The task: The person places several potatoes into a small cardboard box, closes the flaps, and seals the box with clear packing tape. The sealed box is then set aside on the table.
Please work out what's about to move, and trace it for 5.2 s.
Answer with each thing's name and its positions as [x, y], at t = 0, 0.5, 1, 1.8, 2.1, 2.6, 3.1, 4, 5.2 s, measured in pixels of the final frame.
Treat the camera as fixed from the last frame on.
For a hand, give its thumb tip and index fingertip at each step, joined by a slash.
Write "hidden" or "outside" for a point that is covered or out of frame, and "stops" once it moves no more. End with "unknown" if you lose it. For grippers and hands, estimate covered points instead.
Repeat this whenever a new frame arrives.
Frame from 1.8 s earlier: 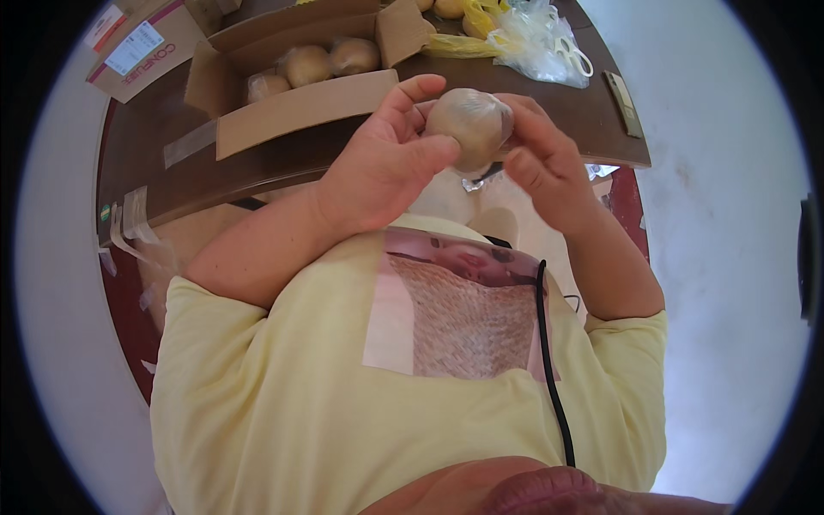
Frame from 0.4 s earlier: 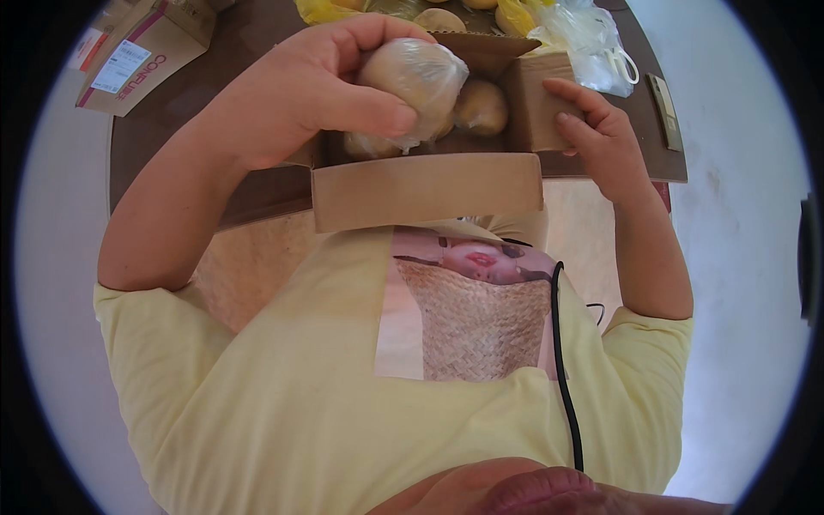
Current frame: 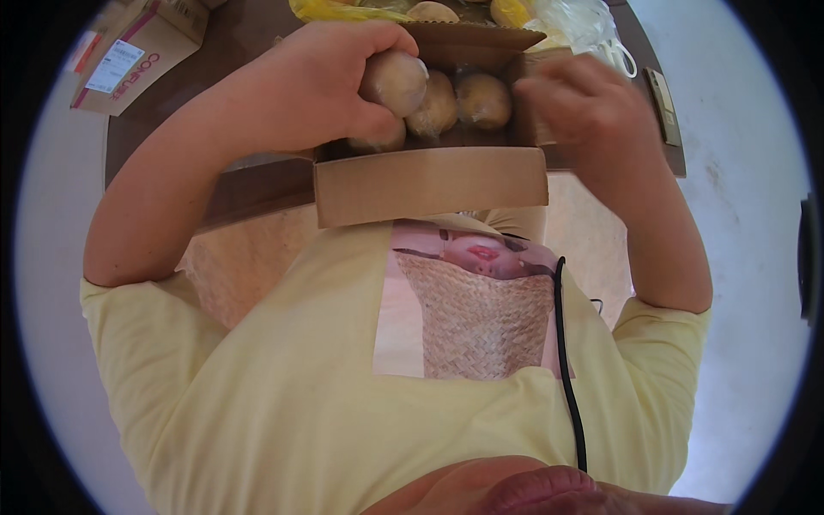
plastic-wrapped potato: [394, 82] [375, 79] [380, 102] [381, 105] [385, 99] [377, 96] [367, 88] hidden hidden
large plastic-wrapped potato: [433, 104] [433, 104] [432, 128] [439, 125] [442, 118] [439, 108] [439, 108] [446, 119] [446, 110]
plastic-wrapped potato: [483, 102] [480, 106] hidden hidden hidden [493, 114] [495, 109] [495, 109] [490, 119]
left hand: [373, 120]/[407, 60] [353, 103]/[377, 51] [354, 125]/[384, 69] [359, 123]/[384, 76] [356, 110]/[374, 71] [355, 89]/[367, 80] [308, 89]/[314, 82] [357, 98]/[360, 95] [425, 119]/[430, 81]
right hand: [543, 103]/[526, 69] [500, 116]/[478, 91] [458, 123]/[421, 104] [451, 134]/[404, 104] [462, 126]/[424, 89] [494, 114]/[462, 81] [519, 91]/[487, 70] [484, 125]/[447, 80] [505, 134]/[475, 81]

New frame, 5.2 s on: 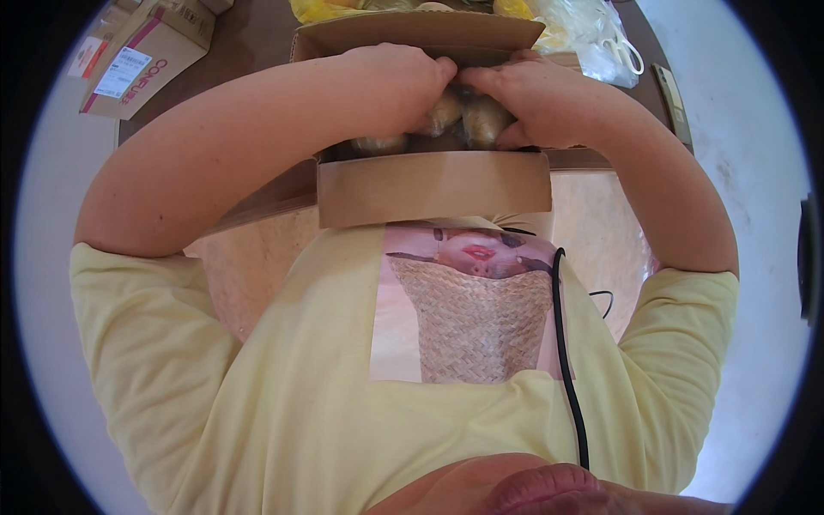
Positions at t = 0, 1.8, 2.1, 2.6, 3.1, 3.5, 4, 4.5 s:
small brown cardboard box: [433, 135] [433, 135] [442, 124] [434, 113] [434, 113] [434, 113] [428, 112] [424, 110]
plastic-wrapped potato: hidden [370, 88] [369, 88] [352, 77] stops
large plastic-wrapped potato: [438, 113] [439, 110] [429, 92] [429, 92] [429, 92] [429, 92] [429, 92] [416, 86]
left hand: [421, 123]/[425, 84] [337, 54]/[364, 17] [333, 82]/[336, 28] [306, 55]/[312, 9] [244, 43]/[260, 7] [332, 8]/outside [348, 38]/[386, 5] [305, 121]/[275, 76]
right hand: [505, 135]/[472, 82] [456, 114]/[430, 75] [397, 104]/[389, 76] [615, 399]/[606, 447] [627, 460]/outside [661, 373]/[660, 400] [575, 116]/[584, 80] [466, 104]/[447, 86]

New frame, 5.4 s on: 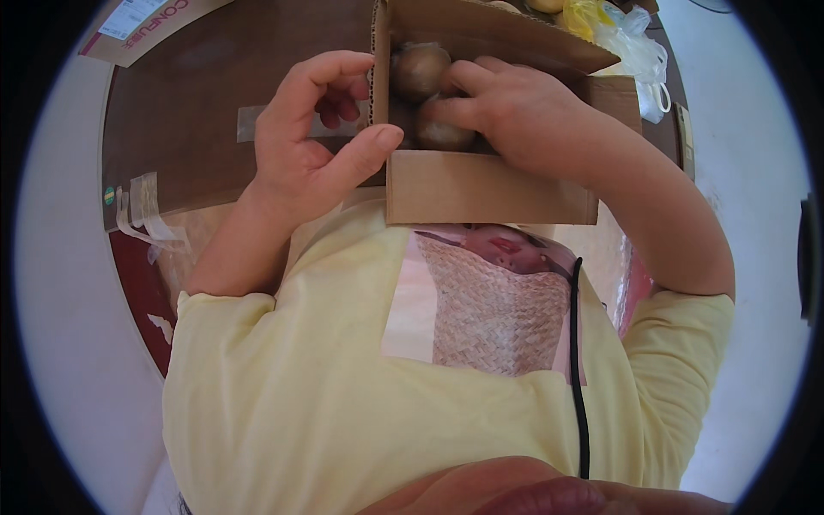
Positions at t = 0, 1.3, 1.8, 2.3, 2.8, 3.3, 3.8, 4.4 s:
small brown cardboard box: [489, 131] [499, 123] [502, 123] [498, 123] [501, 124] [504, 133] [477, 127] [487, 111]
plastic-wrapped potato: [444, 126] hidden hidden hidden [479, 130] [479, 130] [479, 130] hidden
strip of clear packing tape: [255, 124] [255, 124] [369, 98] [323, 104] hidden hidden hidden hidden
left hand: [390, 133]/[369, 63] [383, 89]/[379, 56] [367, 65]/[371, 69] [336, 74]/[328, 68] [422, 143]/[429, 118] [421, 154]/[431, 134] [406, 213]/[403, 144] [389, 128]/[405, 89]
right hand: [483, 122]/[437, 115] [474, 119]/[442, 104] [474, 121]/[441, 108] [470, 126]/[439, 111] [530, 129]/[501, 99] [596, 181]/[606, 132] [553, 211]/[558, 151] [579, 151]/[606, 112]

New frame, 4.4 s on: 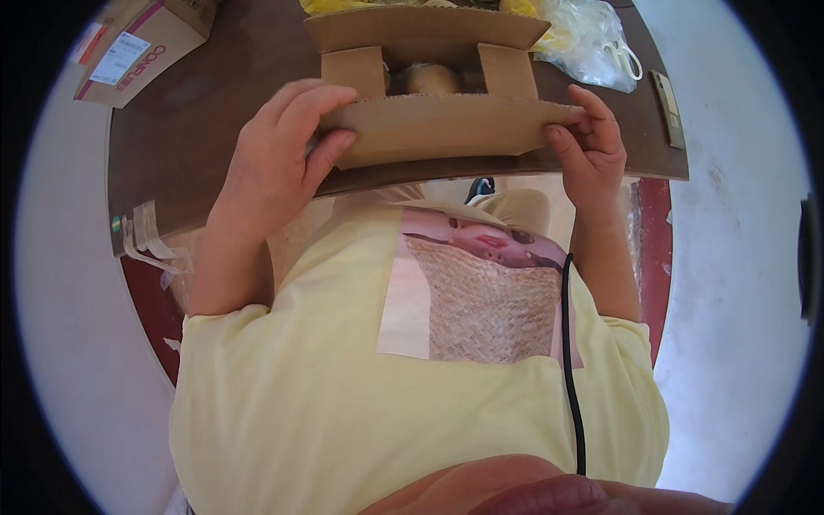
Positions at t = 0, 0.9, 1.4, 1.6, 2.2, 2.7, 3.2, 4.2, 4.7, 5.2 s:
strip of clear packing tape: hidden hidden hidden hidden hidden [243, 148] [243, 148] [243, 148] [292, 125] [277, 125]
left hand: [341, 135]/[347, 95] [349, 130]/[356, 94] [348, 129]/[350, 90] [349, 130]/[345, 100] [344, 167]/[349, 135] [376, 169]/[377, 131] [375, 154]/[368, 109] [288, 83]/[300, 63] [302, 84]/[315, 110] [276, 96]/[264, 121]
right hand: [547, 133]/[568, 88] [554, 105]/[558, 98] [544, 103]/[550, 95] [541, 103]/[547, 95] [544, 105]/[542, 99] [543, 90]/[550, 30] [542, 103]/[527, 78] [415, 152]/[400, 80] [414, 152]/[401, 79] unknown

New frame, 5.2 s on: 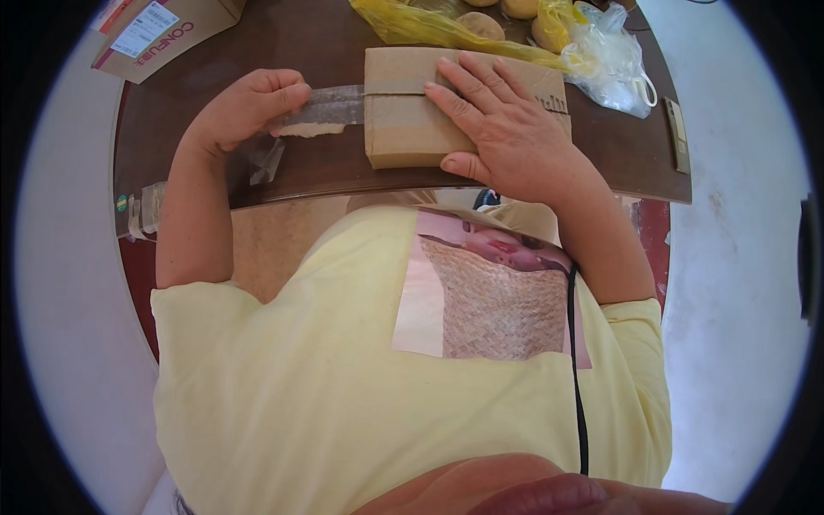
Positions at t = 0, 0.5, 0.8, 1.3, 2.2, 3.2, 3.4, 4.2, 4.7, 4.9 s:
small brown cardboard box: [467, 108] [466, 108] [465, 107] [468, 109] [473, 113] [485, 115] stops
strip of clear packing tape: [313, 113] [294, 114] [287, 110] [301, 86] [449, 65] [487, 68] [486, 83] [523, 90] stops
left hand: [309, 86]/[295, 110] [258, 114]/[243, 129] [203, 122]/[204, 135] [173, 65]/[185, 98] outside/[426, 21] [473, 28]/[476, 62] [478, 31]/[485, 65] [463, 9]/[498, 72] [474, 114]/[479, 71] [456, 151]/[470, 46]

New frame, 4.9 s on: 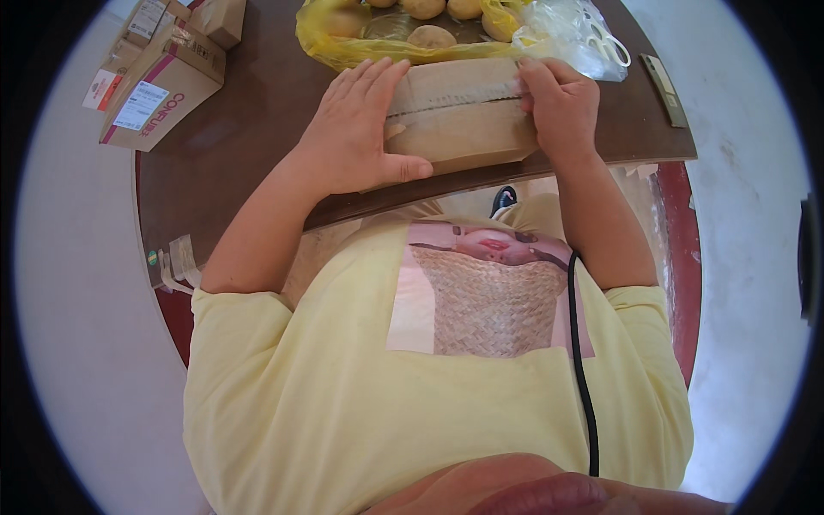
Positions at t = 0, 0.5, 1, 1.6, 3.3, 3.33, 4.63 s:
strip of clear packing tape: [448, 93] [457, 99] [459, 99] [461, 102] [453, 111] stops
left hand: [421, 159]/[406, 59] [408, 168]/[404, 71] [406, 167]/[406, 72] [407, 169]/[407, 74] [403, 179]/[406, 87] stops
right hand: [524, 60]/[514, 77] [538, 79]/[535, 92] [539, 75]/[536, 89] [538, 71]/[533, 85] [524, 98]/[515, 109] [523, 98]/[514, 109] [514, 99]/[506, 112]

